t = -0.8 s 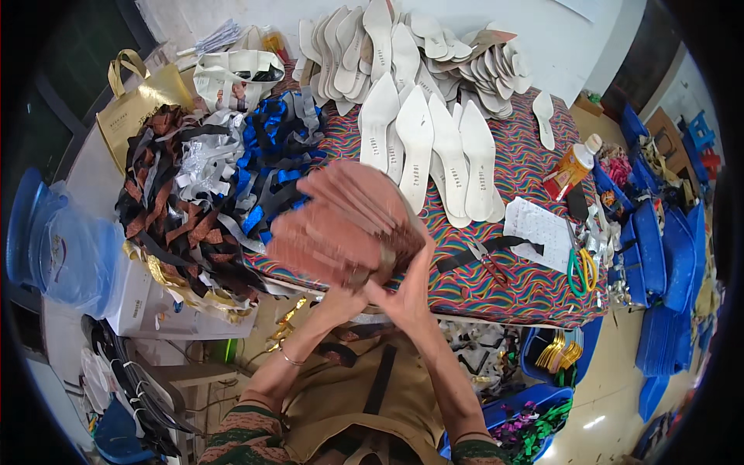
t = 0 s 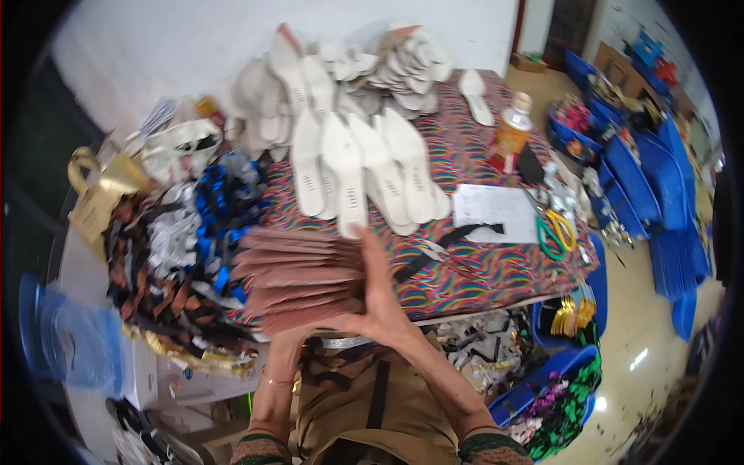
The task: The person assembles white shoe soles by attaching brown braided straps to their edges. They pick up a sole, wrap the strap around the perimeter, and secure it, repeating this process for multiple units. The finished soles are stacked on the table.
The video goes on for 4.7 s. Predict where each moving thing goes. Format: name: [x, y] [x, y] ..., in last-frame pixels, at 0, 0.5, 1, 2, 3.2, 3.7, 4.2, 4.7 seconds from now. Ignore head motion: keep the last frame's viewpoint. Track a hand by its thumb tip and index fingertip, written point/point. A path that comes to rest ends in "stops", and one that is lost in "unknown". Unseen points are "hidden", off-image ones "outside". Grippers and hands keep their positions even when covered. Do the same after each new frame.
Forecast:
stack of brown shoe soles: [302, 279] [276, 309] [272, 286] [270, 290] [363, 291] [376, 262] [349, 295] [383, 304]
thin white rubber band: hidden hidden hidden hidden [443, 264] [403, 264] [422, 303] [433, 310]
left hand: [338, 304]/[324, 260] [325, 319]/[305, 277] [313, 315]/[294, 279] [307, 323]/[287, 293] [328, 316]/[390, 261] [391, 299]/[386, 265] [322, 267]/[388, 265] [333, 326]/[416, 292]
right hand: [315, 322]/[358, 233] [358, 326]/[368, 259] [587, 195]/[588, 191] [600, 179]/[597, 181] [481, 259]/[476, 258] [406, 382]/[399, 314] [472, 343]/[483, 339] [493, 304]/[457, 279]

